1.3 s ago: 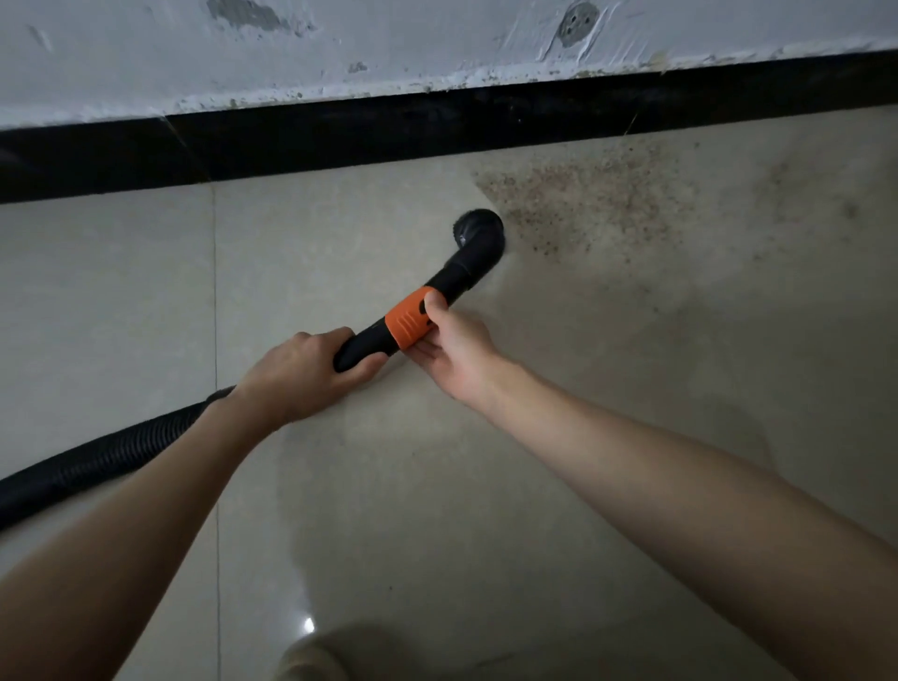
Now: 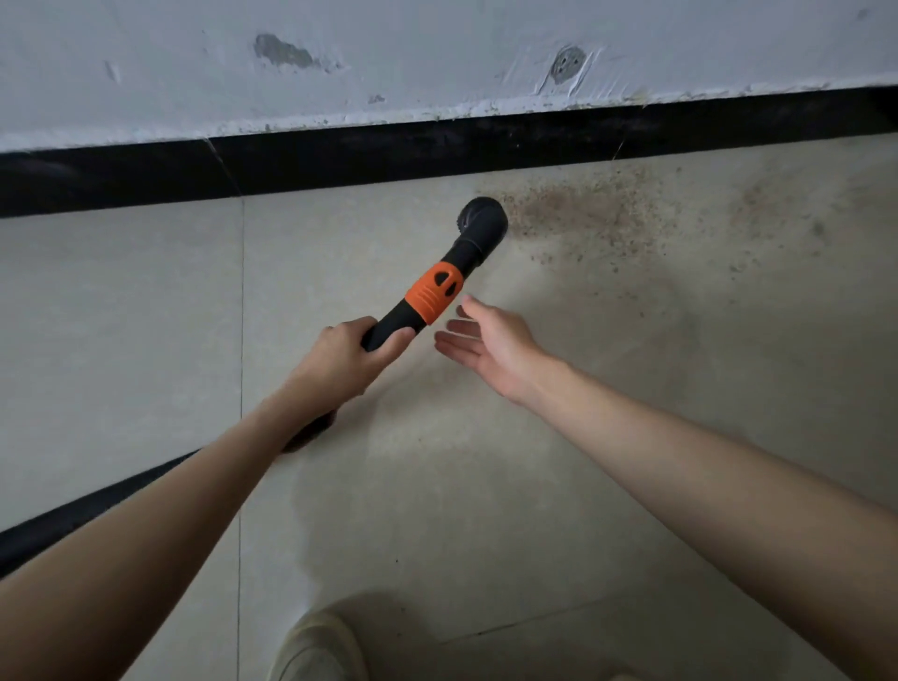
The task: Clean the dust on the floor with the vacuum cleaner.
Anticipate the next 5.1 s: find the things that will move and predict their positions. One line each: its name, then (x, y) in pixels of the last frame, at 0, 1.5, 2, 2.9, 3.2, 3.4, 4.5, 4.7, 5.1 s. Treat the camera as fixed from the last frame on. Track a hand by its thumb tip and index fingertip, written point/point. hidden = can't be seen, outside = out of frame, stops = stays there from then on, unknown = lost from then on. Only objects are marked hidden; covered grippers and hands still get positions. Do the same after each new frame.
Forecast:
black vacuum hose wand with orange collar and round brush: (401, 322) (490, 171) (561, 197) (710, 148) (645, 191) (608, 242) (640, 248) (656, 241) (707, 248)
left hand: (407, 331)/(377, 356) (419, 82)/(496, 137) (477, 79)/(533, 148) (610, 59)/(659, 117) (564, 98)/(587, 151) (530, 175)/(569, 207) (569, 187)/(595, 219) (587, 175)/(610, 212) (644, 181)/(665, 221)
right hand: (461, 298)/(450, 310) (549, 263)/(569, 251) (620, 276)/(615, 260) (838, 187)/(785, 188) (735, 229)/(722, 220) (680, 290)/(677, 259) (697, 278)/(697, 279) (710, 270)/(708, 272) (769, 283)/(761, 287)

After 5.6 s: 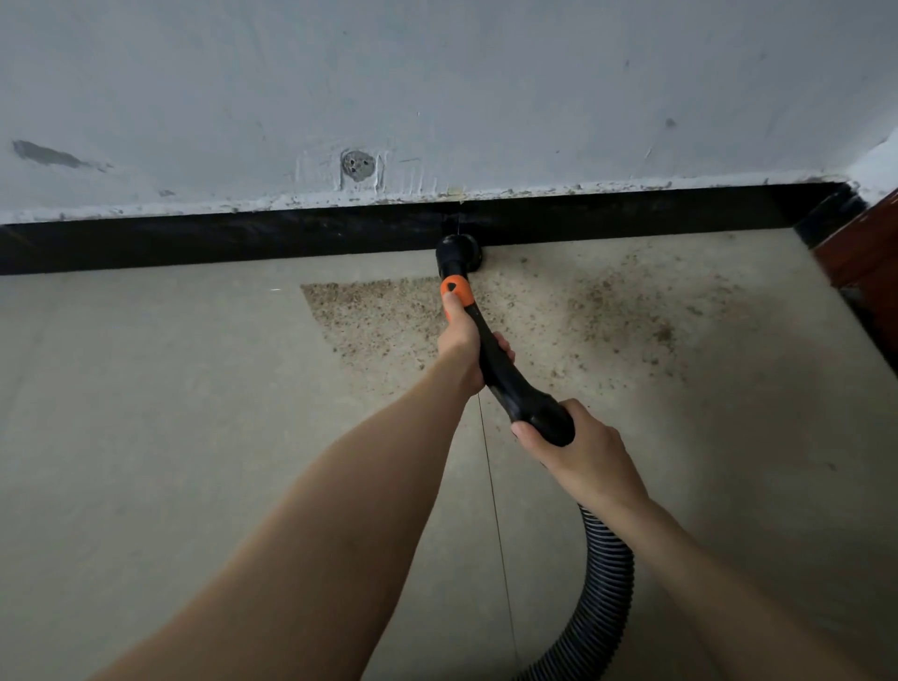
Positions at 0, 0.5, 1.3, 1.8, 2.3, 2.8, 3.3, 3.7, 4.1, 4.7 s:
black vacuum hose wand with orange collar and round brush: (498, 368) (399, 370) (310, 404) (389, 404) (464, 401) (436, 390) (311, 402) (312, 434) (346, 443) (428, 434)
left hand: (453, 284)/(495, 328) (347, 287)/(402, 322) (261, 324)/(312, 361) (340, 313)/(387, 355) (429, 303)/(467, 354) (396, 295)/(437, 343) (256, 317)/(309, 356) (254, 353)/(312, 385) (291, 357)/(345, 392) (394, 341)/(437, 390)
right hand: (512, 426)/(542, 429) (415, 428)/(457, 423) (324, 465)/(379, 452) (399, 463)/(445, 465) (470, 460)/(506, 468) (443, 441)/(467, 435) (324, 451)/(361, 439) (328, 480)/(367, 473) (364, 489)/(400, 491) (431, 475)/(448, 493)

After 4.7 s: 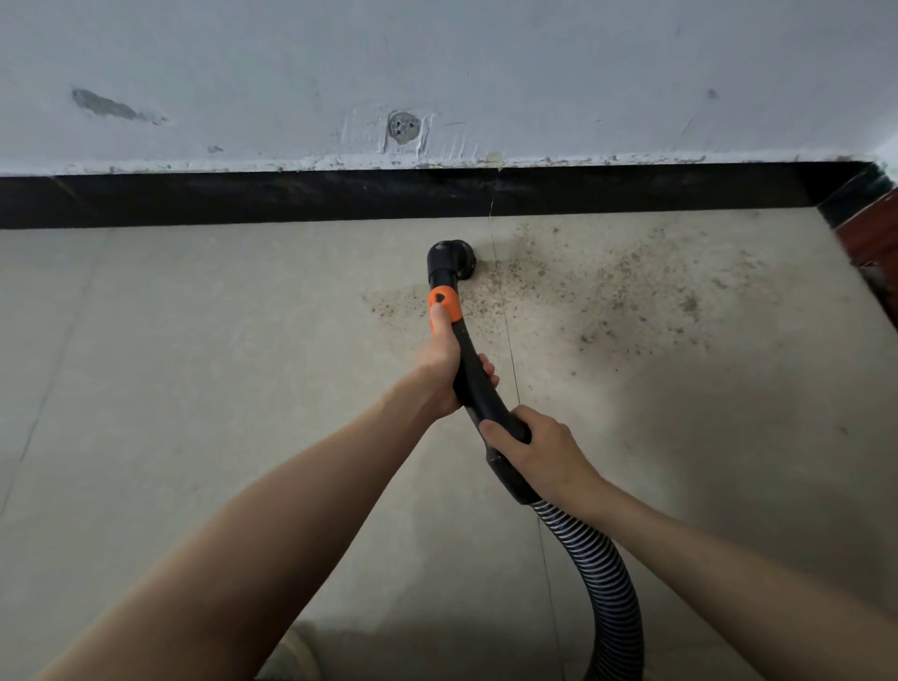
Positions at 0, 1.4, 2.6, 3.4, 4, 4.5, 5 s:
black vacuum hose wand with orange collar and round brush: (474, 385) (384, 417) (508, 394) (399, 423) (447, 417) (519, 402) (501, 393)
left hand: (443, 297)/(479, 346) (337, 344)/(381, 373) (488, 309)/(515, 360) (358, 344)/(383, 376) (418, 352)/(434, 381) (498, 333)/(511, 369) (484, 321)/(496, 358)
right hand: (479, 420)/(494, 438) (400, 459)/(427, 471) (505, 419)/(527, 450) (410, 456)/(444, 478) (444, 441)/(483, 470) (515, 422)/(542, 464) (494, 410)/(518, 451)

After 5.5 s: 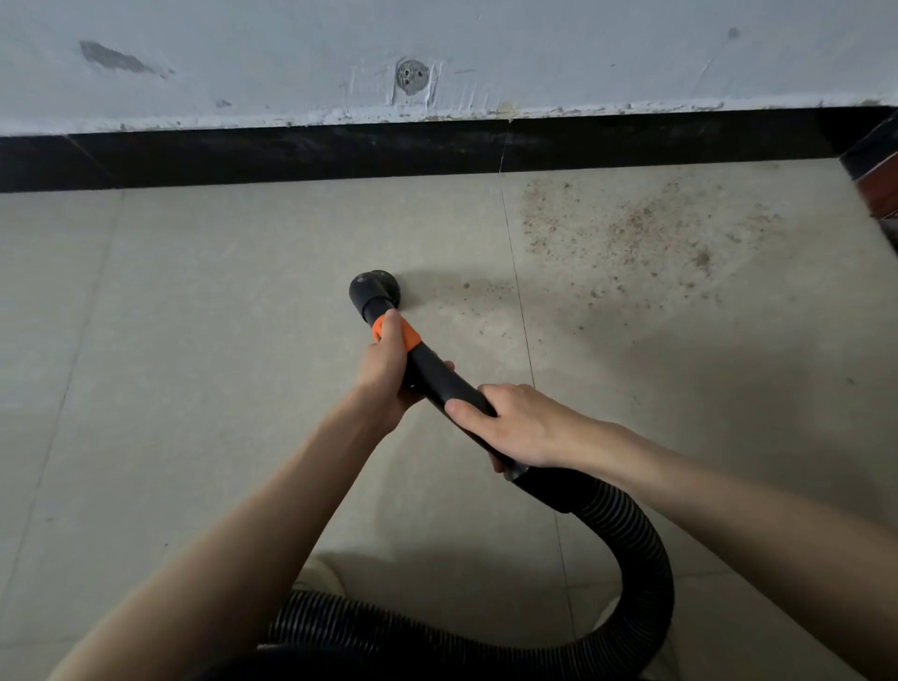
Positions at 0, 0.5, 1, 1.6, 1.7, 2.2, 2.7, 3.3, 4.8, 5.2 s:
black vacuum hose wand with orange collar and round brush: (436, 379) (455, 390) (507, 374) (510, 362) (492, 371) (500, 400) (530, 392) (516, 431) (589, 441) (613, 445)
left hand: (399, 313)/(415, 343) (417, 325)/(437, 357) (486, 307)/(500, 345) (485, 295)/(505, 334) (462, 305)/(481, 341) (473, 333)/(486, 365) (508, 322)/(529, 365) (487, 359)/(503, 396) (574, 367)/(573, 406) (600, 374)/(596, 415)
right hand: (441, 400)/(476, 429) (453, 404)/(491, 435) (503, 385)/(537, 428) (501, 373)/(533, 415) (487, 383)/(520, 421) (499, 415)/(533, 461) (520, 408)/(551, 455) (513, 452)/(551, 496) (592, 456)/(622, 507) (622, 460)/(644, 516)

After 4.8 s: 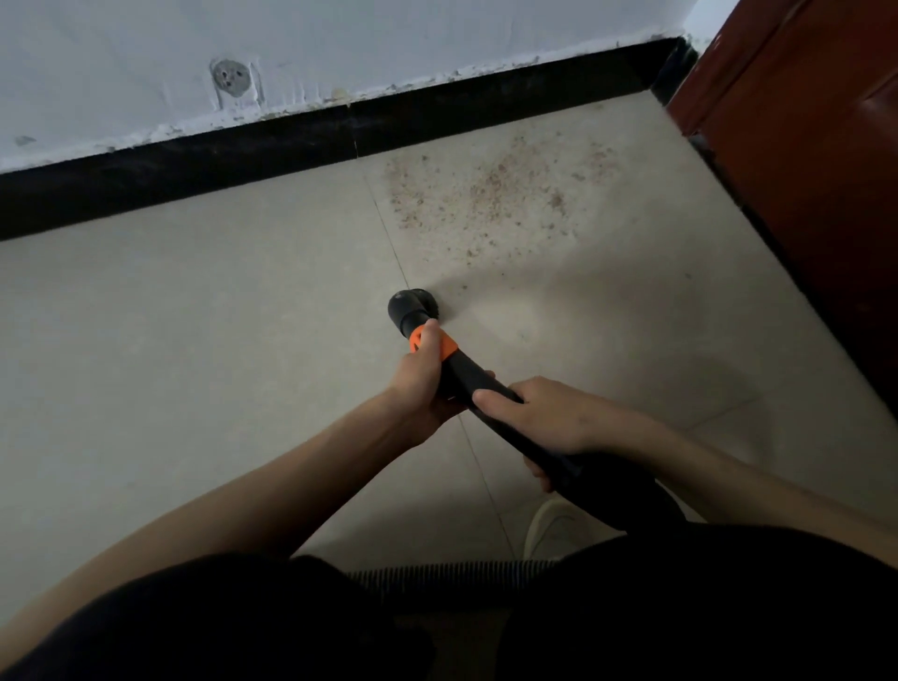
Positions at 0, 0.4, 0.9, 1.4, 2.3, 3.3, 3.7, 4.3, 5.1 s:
black vacuum hose wand with orange collar and round brush: (471, 382) (492, 380) (453, 320) (429, 255) (373, 182) (351, 154) (408, 210) (428, 223) (499, 213)
left hand: (445, 321)/(461, 356) (470, 321)/(482, 359) (430, 264)/(446, 301) (402, 199)/(418, 236) (319, 136)/(353, 162) (258, 91)/(306, 116) (333, 171)/(365, 195) (369, 179)/(399, 203) (452, 162)/(473, 188)
right hand: (468, 393)/(505, 428) (493, 389)/(525, 429) (452, 330)/(479, 363) (423, 254)/(447, 288) (408, 180)/(442, 216) (416, 141)/(466, 190) (459, 170)/(490, 236) (477, 232)/(489, 250) (543, 238)/(547, 261)

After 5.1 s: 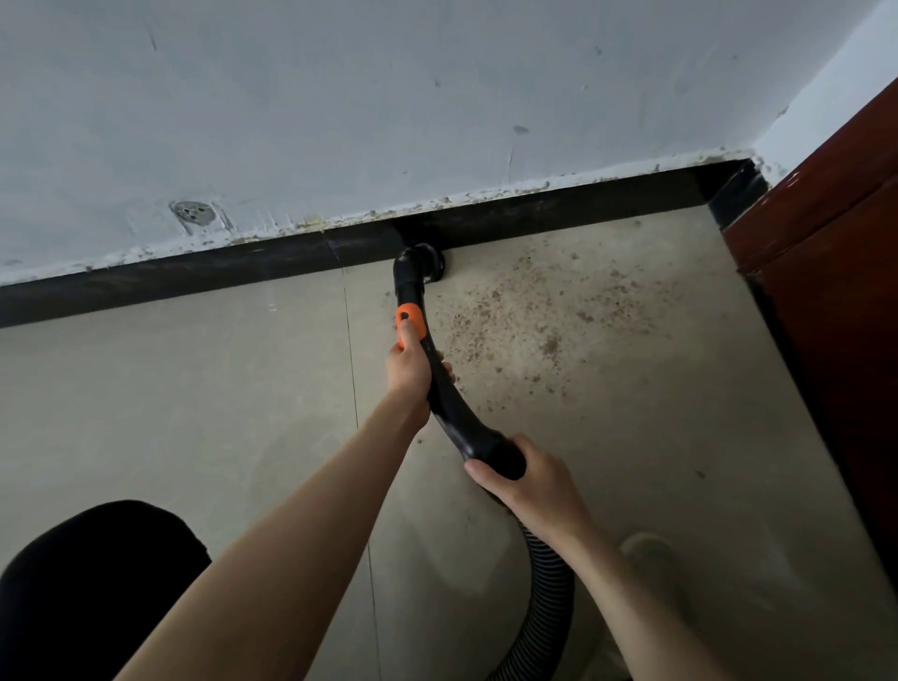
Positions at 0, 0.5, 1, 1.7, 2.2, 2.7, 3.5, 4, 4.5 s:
black vacuum hose wand with orange collar and round brush: (445, 396) (504, 383) (461, 390) (392, 438) (463, 415) (513, 379) (421, 422) (458, 409) (373, 442)
left hand: (410, 319)/(434, 344) (486, 299)/(499, 329) (441, 307)/(463, 337) (352, 369)/(381, 393) (439, 343)/(461, 370) (505, 305)/(518, 335) (389, 347)/(407, 371) (437, 335)/(451, 360) (340, 372)/(367, 396)
right hand: (469, 464)/(489, 466) (512, 449)/(525, 461) (462, 431)/(481, 454) (384, 462)/(420, 485) (454, 437)/(478, 473) (501, 392)/(511, 436) (410, 439)/(437, 485) (444, 427)/(458, 456) (357, 461)/(389, 487)

